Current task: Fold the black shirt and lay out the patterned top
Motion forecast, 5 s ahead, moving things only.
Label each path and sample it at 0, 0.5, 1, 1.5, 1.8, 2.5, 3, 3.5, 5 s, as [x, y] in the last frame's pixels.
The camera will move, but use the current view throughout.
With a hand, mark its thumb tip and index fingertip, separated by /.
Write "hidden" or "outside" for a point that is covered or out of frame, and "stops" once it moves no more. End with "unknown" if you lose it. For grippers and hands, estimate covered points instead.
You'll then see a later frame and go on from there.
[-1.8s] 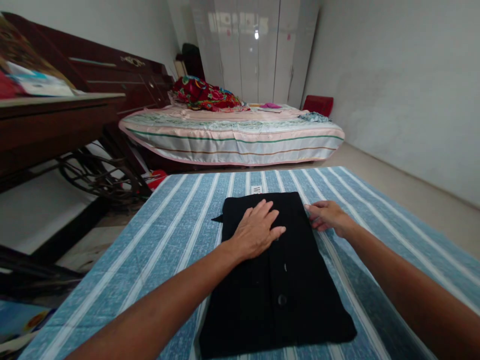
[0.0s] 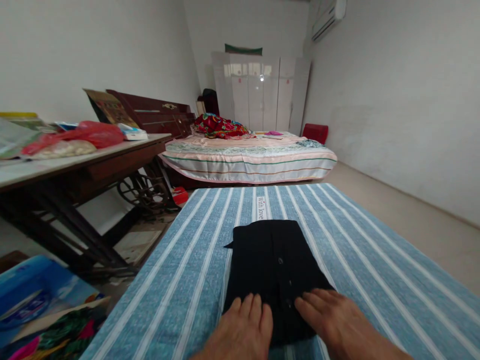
black button-up shirt: [274, 275] [274, 280] [273, 247] [274, 242] [275, 247] [275, 246] [279, 243] [290, 305] [281, 291]
left hand: [257, 332]/[269, 310] [295, 290]/[301, 277] [262, 241]/[262, 255] [255, 244]/[254, 238] [251, 246]/[252, 243] [247, 243]/[248, 241] [257, 245]/[255, 237] [240, 346]/[257, 327] [247, 262]/[246, 257]
right hand: [312, 313]/[295, 305] [301, 346]/[301, 344] [300, 227]/[287, 227] [286, 218]/[280, 216] [284, 219]/[285, 219] [287, 216]/[290, 219] [298, 224]/[301, 219] outside [267, 246]/[266, 244]

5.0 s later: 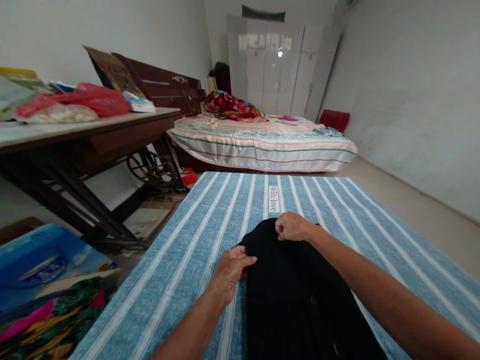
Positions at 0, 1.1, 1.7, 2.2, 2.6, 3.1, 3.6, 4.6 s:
black button-up shirt: [296, 295] [289, 265] [285, 261] [285, 263] [281, 259] [290, 267] [289, 271] [289, 261]
left hand: [259, 260]/[258, 252] [257, 258]/[254, 253] [260, 253]/[257, 248] [260, 248]/[259, 241] [263, 249]/[263, 242] [261, 245]/[263, 241] [260, 243]/[262, 240] [263, 278]/[278, 261]
right hand: [280, 242]/[279, 239] [299, 241]/[296, 245] [300, 244]/[295, 250] [299, 241]/[294, 248] [307, 268]/[298, 274] [297, 234]/[290, 225] [287, 238]/[285, 231] [319, 260]/[313, 265]

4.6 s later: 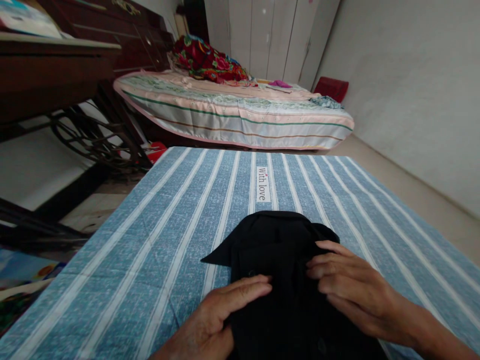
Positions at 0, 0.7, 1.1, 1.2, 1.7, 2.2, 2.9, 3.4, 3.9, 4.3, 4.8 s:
black button-up shirt: [285, 290] [287, 297] [287, 300] [291, 303] [299, 316] [307, 323] [310, 334] [307, 327] [312, 332] [314, 349] [319, 349]
left hand: [244, 320]/[268, 291] [243, 262]/[251, 246] [241, 256]/[252, 246] [244, 258]/[253, 246] [247, 243]/[249, 231] [277, 256]/[277, 241] [269, 266]/[256, 267] [265, 234]/[259, 225] [241, 268]/[228, 252] [272, 337]/[266, 300] outside/[269, 325]
right hand: [330, 290]/[323, 301] [299, 250]/[301, 241] [292, 238]/[290, 231] [292, 239]/[289, 231] [284, 244]/[280, 235] [288, 245]/[283, 235] [282, 241]/[284, 236] [283, 239]/[280, 238] stops

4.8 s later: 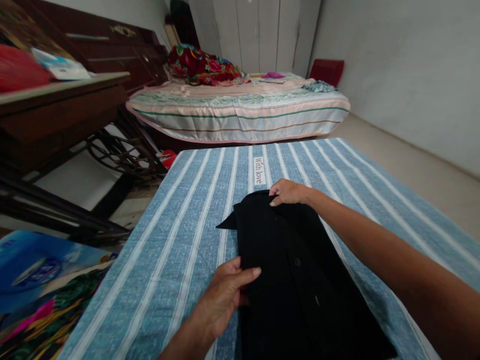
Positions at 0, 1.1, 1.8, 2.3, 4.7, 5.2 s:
black button-up shirt: [296, 268] [295, 274] [295, 275] [296, 278] [291, 268] [292, 269]
left hand: [262, 269]/[262, 258] [264, 284]/[265, 270] [262, 285]/[260, 267] [260, 291]/[265, 284] unknown
right hand: [273, 206]/[272, 205] [277, 204]/[274, 202] [276, 207]/[276, 204] [275, 209]/[276, 205] [269, 207]/[270, 200] [318, 301]/[308, 284]

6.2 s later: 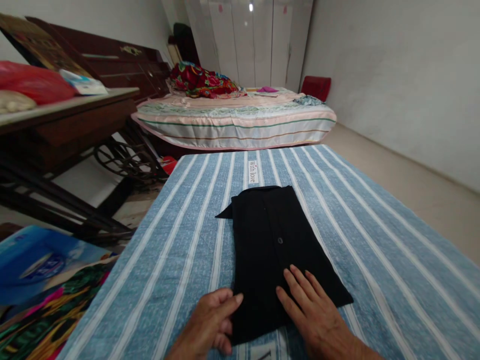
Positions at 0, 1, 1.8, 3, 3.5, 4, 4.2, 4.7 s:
black button-up shirt: [277, 255] [279, 257] [276, 254] [275, 255] [271, 247] [262, 218] [263, 216] [263, 214]
left hand: [247, 291]/[234, 308] [242, 315]/[241, 316] [239, 326]/[235, 327] [285, 250]/[300, 245] [281, 244]/[296, 242] [243, 198]/[254, 213] [225, 195]/[244, 202] [240, 207]/[241, 204]
right hand: [286, 319]/[277, 290] [281, 324]/[249, 294] [274, 326]/[252, 303] [290, 315]/[274, 296] [297, 280]/[287, 281] [262, 205]/[258, 209] [260, 199]/[258, 203] [268, 194]/[263, 191]

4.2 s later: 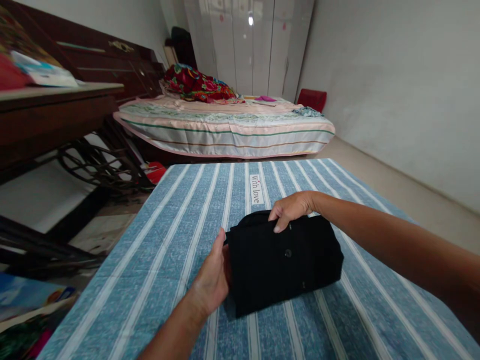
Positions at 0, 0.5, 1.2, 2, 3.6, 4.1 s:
black button-up shirt: [283, 260] [279, 252] [276, 246] [274, 238] outside outside
left hand: [230, 229]/[254, 235] [248, 241]/[248, 235] [245, 226]/[244, 227] [277, 286]/[287, 251] outside outside
right hand: [279, 235]/[274, 238] [285, 224]/[275, 217] [285, 214]/[286, 210] [314, 270]/[291, 248] [354, 334]/[327, 330] outside

